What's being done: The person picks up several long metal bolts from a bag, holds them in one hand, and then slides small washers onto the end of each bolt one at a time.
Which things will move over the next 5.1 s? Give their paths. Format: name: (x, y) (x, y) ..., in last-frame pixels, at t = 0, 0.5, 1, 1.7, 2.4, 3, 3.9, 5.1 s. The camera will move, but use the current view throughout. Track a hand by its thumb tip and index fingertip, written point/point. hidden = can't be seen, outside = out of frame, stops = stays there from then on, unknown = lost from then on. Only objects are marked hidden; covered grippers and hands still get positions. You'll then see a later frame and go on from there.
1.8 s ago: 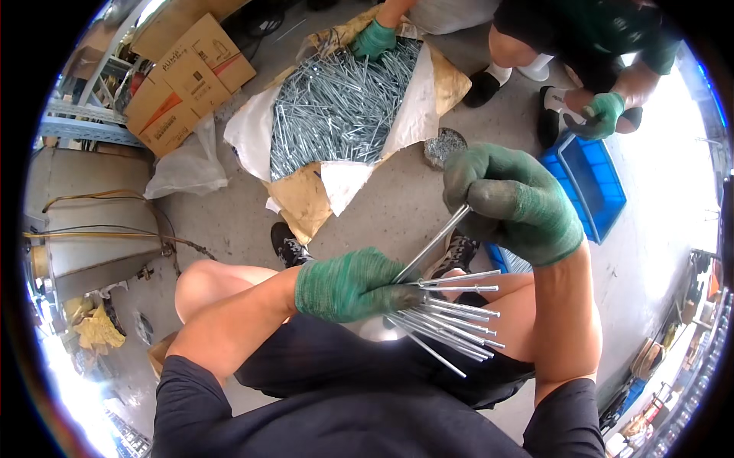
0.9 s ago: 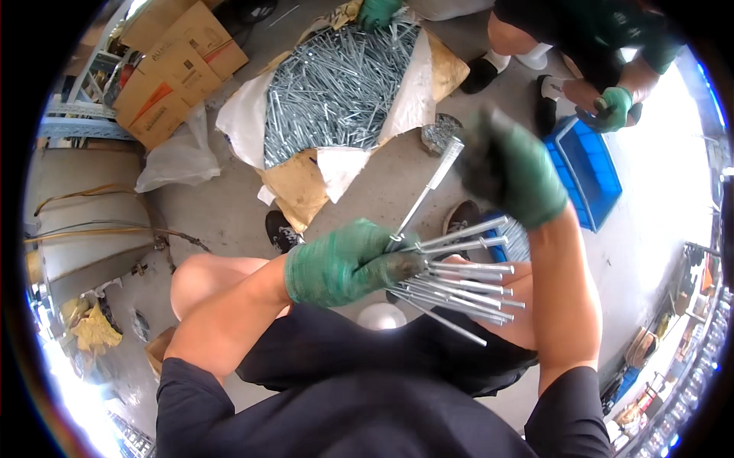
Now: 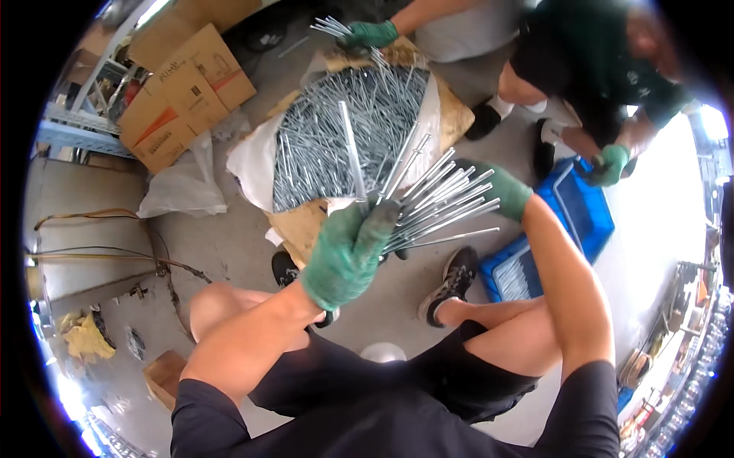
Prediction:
bundle of long metal bolts: (415, 204) (433, 194) (462, 200) (471, 174) (469, 194) (459, 214) (389, 232) (400, 264)
left hand: (397, 209)/(401, 216) (404, 205)/(418, 218) (422, 206)/(434, 224) (449, 195)/(454, 198) (436, 222)/(449, 229) (382, 219)/(429, 186) (335, 189)/(373, 177) (252, 204)/(373, 170)
right hand: (461, 193)/(447, 174) (498, 187)/(453, 158) (465, 228)/(456, 211) (502, 156)/(469, 127) (465, 204)/(432, 180) (480, 199)/(444, 218) (374, 241)/(364, 236) (357, 303)/(335, 238)

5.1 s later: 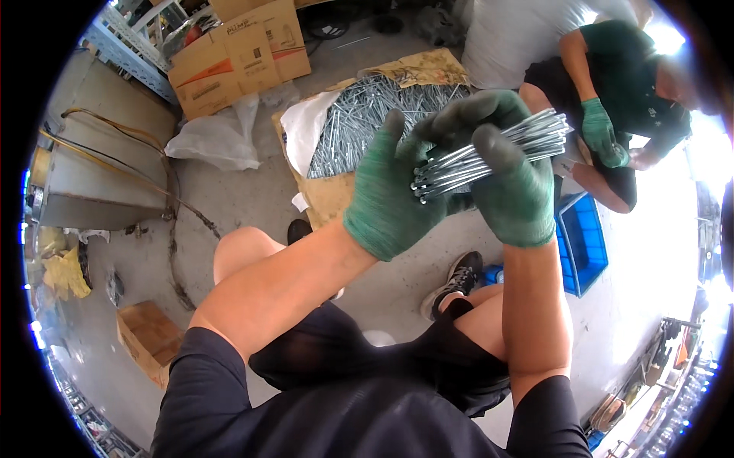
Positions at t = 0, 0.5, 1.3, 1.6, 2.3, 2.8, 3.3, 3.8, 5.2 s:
bundle of long metal bolts: (487, 157) (461, 149) (500, 126) (517, 137) (519, 169) (499, 184) (488, 173) (492, 167) (513, 338)
left hand: (379, 103)/(458, 117) (413, 119)/(436, 117) (501, 133)/(494, 125) (490, 160)/(497, 153) (463, 208)/(485, 193) (484, 191)/(508, 174) (445, 178)/(461, 156) (447, 183)/(465, 173) (398, 170)/(384, 173)
right hand: (488, 139)/(468, 115) (480, 117)/(468, 133) (538, 109)/(520, 110) (550, 118)/(530, 125) (544, 164)/(528, 162) (504, 171)/(480, 171) (522, 150)/(491, 165) (541, 159)/(518, 170) (516, 326)/(515, 329)

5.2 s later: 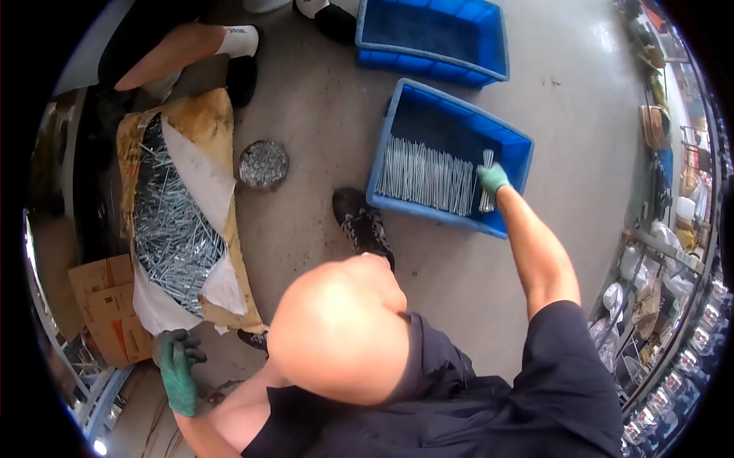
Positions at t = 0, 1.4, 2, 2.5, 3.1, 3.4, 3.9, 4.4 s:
left hand: (177, 341)/(184, 332) (234, 341)/(224, 320) (240, 356)/(243, 345) (242, 372)/(237, 354) (224, 375)/(228, 371) (232, 377)/(237, 377) (246, 377)/(240, 368) (240, 373)/(229, 358)
right hand: (476, 169)/(481, 168) (432, 142)/(437, 146) (164, 224)/(158, 209) (170, 210)/(169, 197) (165, 208)/(164, 189) (162, 199)/(160, 187) (168, 222)/(170, 210) (148, 227)/(150, 216)

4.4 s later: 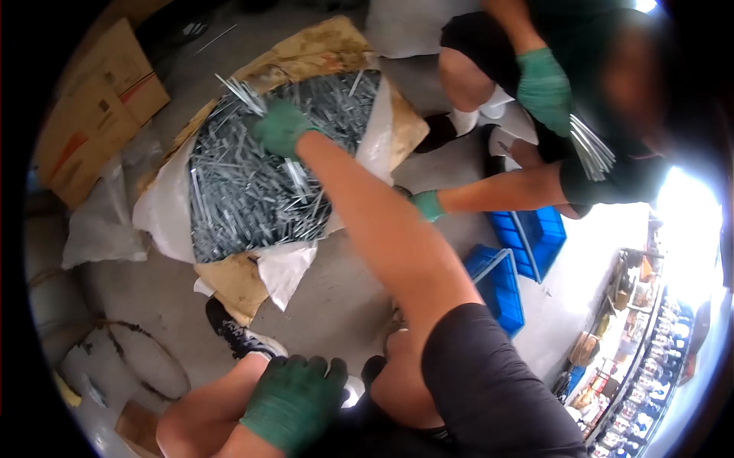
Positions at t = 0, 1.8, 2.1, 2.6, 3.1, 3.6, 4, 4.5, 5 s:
bundle of long metal bolts: (267, 124) (408, 321) (407, 306) (460, 277) (580, 369) (443, 378) (466, 416) (382, 382) (404, 404)
left hand: (322, 392)/(316, 371) (351, 325)/(355, 269) (392, 326)/(381, 284) (425, 352)/(411, 301) (318, 327)/(420, 298) (350, 327)/(401, 287) (408, 408)/(448, 330) (378, 375)/(408, 334) (422, 403)/(416, 388)
right hand: (259, 130)/(265, 121) (379, 301)/(368, 306) (388, 309)/(359, 299) (432, 267)/(407, 271) (621, 358)/(566, 348) outside/(424, 435) outside/(426, 445) (383, 409)/(386, 416) (445, 412)/(392, 386)

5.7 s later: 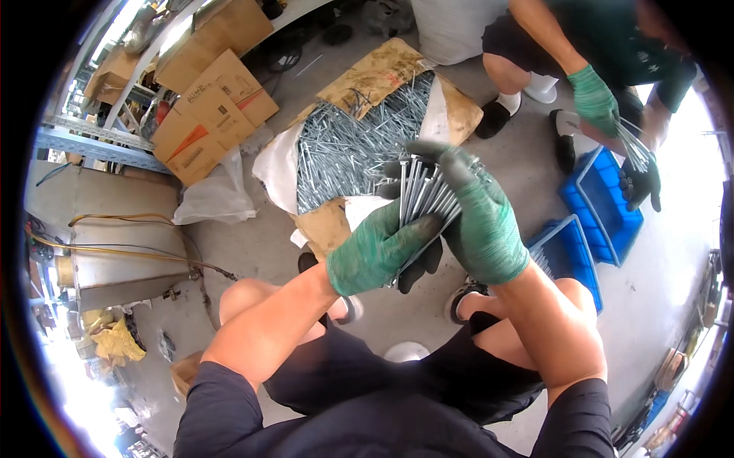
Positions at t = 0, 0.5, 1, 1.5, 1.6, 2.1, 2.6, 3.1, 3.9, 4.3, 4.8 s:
bundle of long metal bolts: (420, 212) (428, 218) (443, 209) (429, 216) (425, 211) (428, 199) (431, 196) (442, 201) (460, 198) (530, 161) (398, 221)
left hand: (438, 212)/(443, 234) (438, 225)/(446, 236) (445, 230)/(448, 216) (439, 227)/(444, 238) (437, 215)/(443, 234) (432, 207)/(442, 226) (433, 211)/(443, 224) (438, 226)/(448, 233) (438, 248)/(445, 255) (431, 232)/(436, 260) (402, 181)/(434, 187)
right hand: (452, 154)/(411, 151) (474, 144)/(412, 139) (465, 148)/(421, 156) (605, 107)/(574, 99) (539, 130)/(512, 131) (445, 163)/(435, 177) (468, 144)/(443, 150) (442, 170)/(425, 169) (504, 120)/(464, 135) (569, 97)/(545, 105) (381, 255)/(370, 229)

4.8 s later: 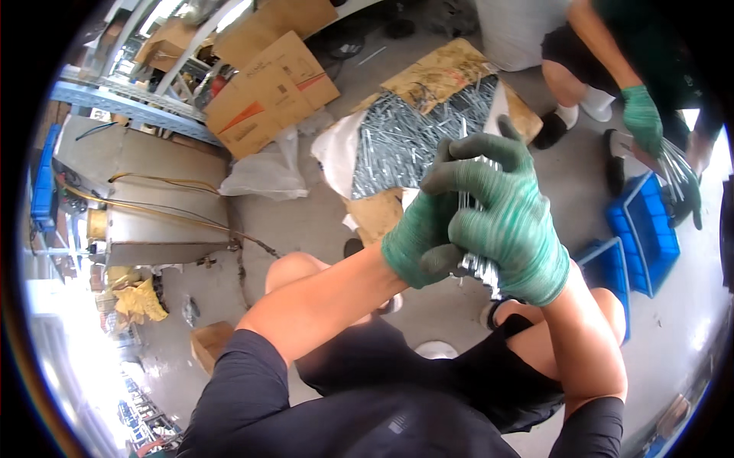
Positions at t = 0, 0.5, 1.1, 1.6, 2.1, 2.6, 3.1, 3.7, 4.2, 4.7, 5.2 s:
bundle of long metal bolts: (473, 212) (430, 191) (466, 227) (471, 235) (440, 202) (437, 194) (499, 200) (467, 197) (492, 242) (428, 194) (401, 180)
left hand: (480, 174)/(505, 185) (447, 174)/(464, 168) (490, 239)/(476, 260) (488, 265)/(484, 270) (460, 171)/(469, 195) (460, 186)/(459, 208) (494, 250)/(496, 233) (446, 169)/(467, 152) (483, 257)/(493, 262) (447, 216)/(444, 219) (406, 193)/(406, 204)
right hand: (454, 243)/(450, 215) (448, 255)/(423, 236) (496, 210)/(486, 185) (520, 184)/(516, 175) (574, 152)/(574, 140) (479, 200)/(478, 188) (488, 164)/(479, 200) (456, 192)/(471, 190) (546, 154)/(514, 220) (529, 147)/(520, 150) (504, 191)/(503, 178)

